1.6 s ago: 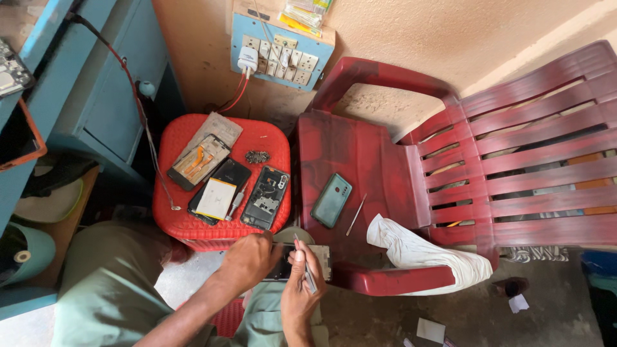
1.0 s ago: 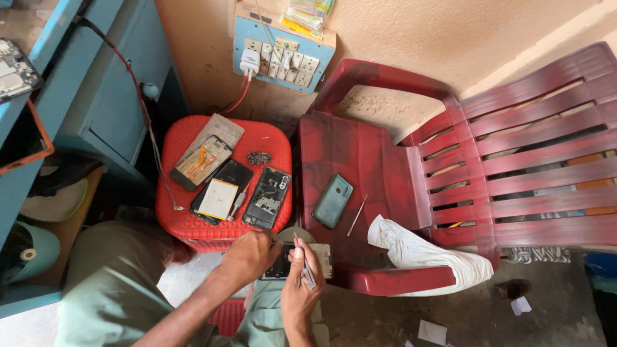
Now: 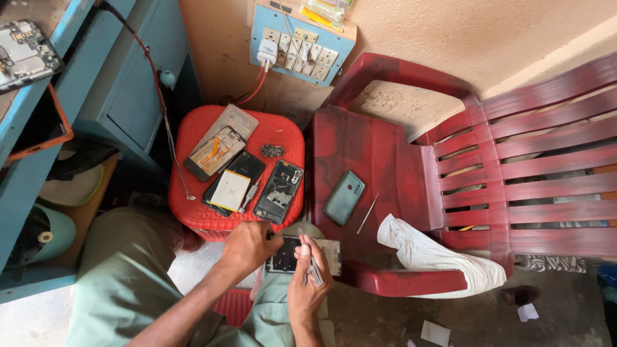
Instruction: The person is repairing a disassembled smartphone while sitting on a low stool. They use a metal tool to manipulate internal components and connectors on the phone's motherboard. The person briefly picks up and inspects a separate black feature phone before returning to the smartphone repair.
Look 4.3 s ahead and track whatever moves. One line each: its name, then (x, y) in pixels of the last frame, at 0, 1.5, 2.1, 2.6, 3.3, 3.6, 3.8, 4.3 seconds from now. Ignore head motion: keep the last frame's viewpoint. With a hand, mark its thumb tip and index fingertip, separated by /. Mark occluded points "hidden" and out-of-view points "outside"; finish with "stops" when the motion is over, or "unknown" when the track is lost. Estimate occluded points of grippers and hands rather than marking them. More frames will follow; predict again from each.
flat metal hand tool: (311, 258) (305, 272) (288, 277) (286, 275) (287, 274) (291, 270) (287, 274) (286, 276)
left hand: (280, 235)/(267, 237) (279, 250)/(284, 249) stops
right hand: (305, 248)/(306, 236) (296, 255)/(302, 257) (278, 259)/(280, 248) stops

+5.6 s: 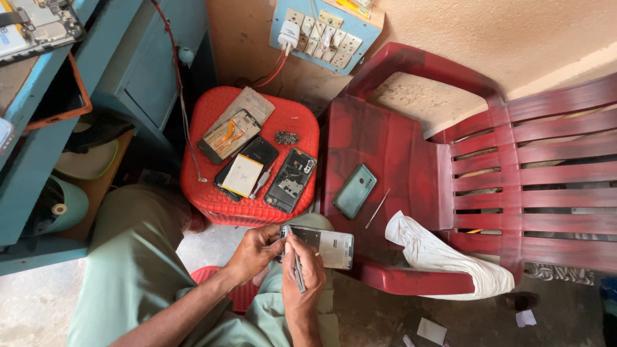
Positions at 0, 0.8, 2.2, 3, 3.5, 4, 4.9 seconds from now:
silver and black smartphone chassis: (316, 248) (315, 246) (305, 245) (311, 231) (311, 237) stops
flat metal hand tool: (296, 265) (298, 262) (315, 261) (317, 243) (322, 245) (323, 242) (322, 246)
left hand: (287, 241)/(293, 234) (287, 240)/(292, 239) (279, 230)/(270, 228) (276, 208)/(271, 210) (274, 215)/(273, 211) (275, 215)/(270, 212) (277, 267)/(273, 266)
right hand: (288, 246)/(291, 237) (291, 244)/(295, 235) (310, 246)/(313, 234) (313, 229)/(316, 221) stops

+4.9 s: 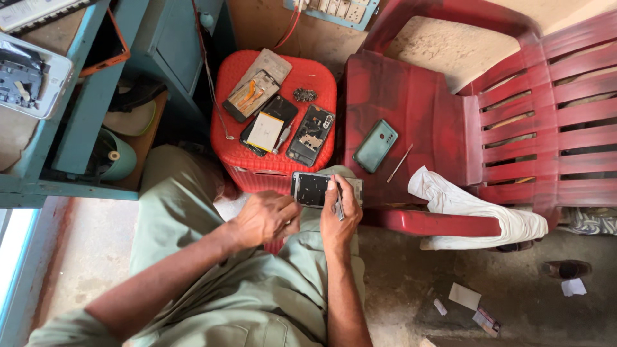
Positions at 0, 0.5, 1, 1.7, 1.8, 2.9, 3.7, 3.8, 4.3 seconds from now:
flat metal hand tool: (337, 199) (336, 201) (313, 210) (314, 211) (311, 211) (305, 209) (309, 209) stops
left hand: (294, 216)/(290, 215) (279, 191)/(283, 190) (300, 198)/(311, 194) (298, 190)/(305, 195) (299, 191)/(306, 196) (298, 192)/(305, 198) stops
right hand: (332, 182)/(335, 175) (329, 185)/(331, 178) (305, 198)/(305, 186) (305, 199)/(309, 189) (302, 199)/(306, 187) (298, 196)/(298, 182) (301, 196)/(301, 184) (299, 195)/(300, 183) (304, 194)/(305, 184)

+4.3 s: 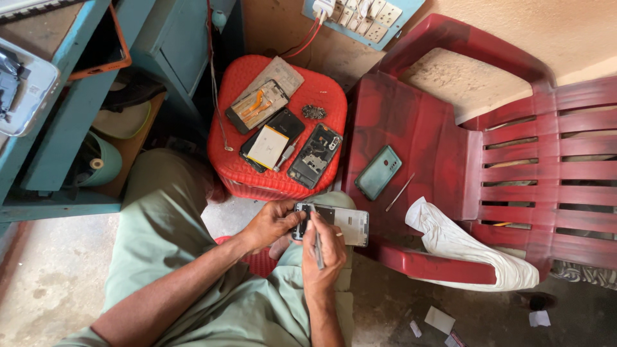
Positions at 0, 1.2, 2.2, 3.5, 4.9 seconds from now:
flat metal hand tool: (317, 239) (329, 238) (337, 240) (347, 239) (322, 249)
left hand: (303, 214)/(305, 222) (296, 211)/(299, 215) (304, 212)/(295, 190) (321, 202)/(312, 198) (306, 224)/(310, 220)
right hand: (311, 223)/(314, 212) (327, 222)/(331, 211) (333, 224)/(337, 216) (344, 222)/(348, 216) (314, 234)/(320, 222)

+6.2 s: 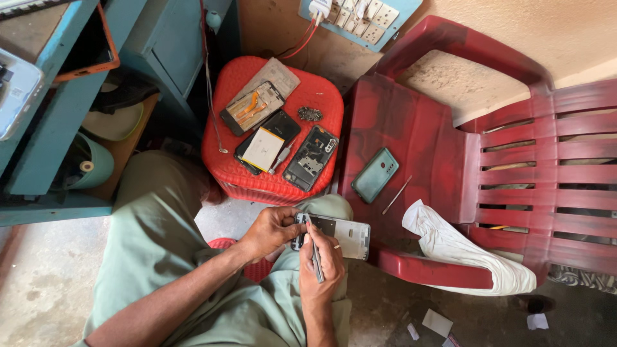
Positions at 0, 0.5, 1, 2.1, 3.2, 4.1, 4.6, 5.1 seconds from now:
flat metal hand tool: (314, 251) (314, 251) (312, 251) (315, 252) (325, 252) (331, 253) (310, 253) (321, 249)
right hand: (308, 236)/(312, 224) (309, 237)/(313, 225) (307, 238)/(311, 227) (312, 235)/(315, 224) (322, 241)/(327, 228) (328, 243)/(335, 228) (308, 241)/(312, 228) (318, 234)/(322, 224)

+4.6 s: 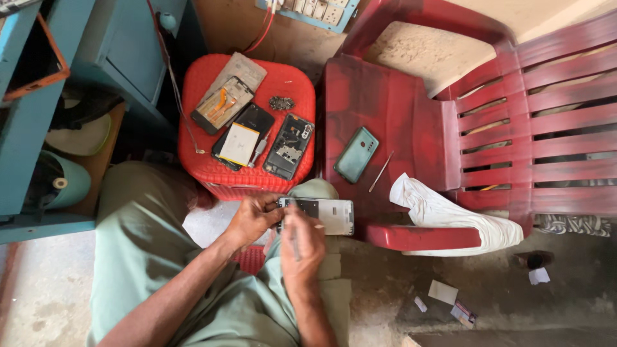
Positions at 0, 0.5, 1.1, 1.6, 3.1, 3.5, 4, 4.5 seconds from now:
silver and black smartphone chassis: (315, 217) (313, 214) (309, 212) (303, 213) (301, 215) (299, 219) (297, 216) (292, 216)
flat metal hand tool: (293, 233) (304, 228) (317, 229) (314, 229) (311, 199) (335, 210) (331, 228) (342, 233)
left hand: (285, 211)/(292, 200) (283, 210)/(289, 199) (282, 207)/(286, 201) (277, 207)/(281, 201) (276, 212)/(278, 200) (275, 212)/(278, 206) (275, 209)/(280, 209) (273, 210)/(276, 216)
right hand: (290, 223)/(292, 210) (300, 215)/(301, 204) (313, 215)/(316, 204) (310, 217)/(313, 206) (295, 197)/(309, 183) (327, 206)/(330, 197) (330, 222)/(329, 207) (342, 227)/(342, 214)

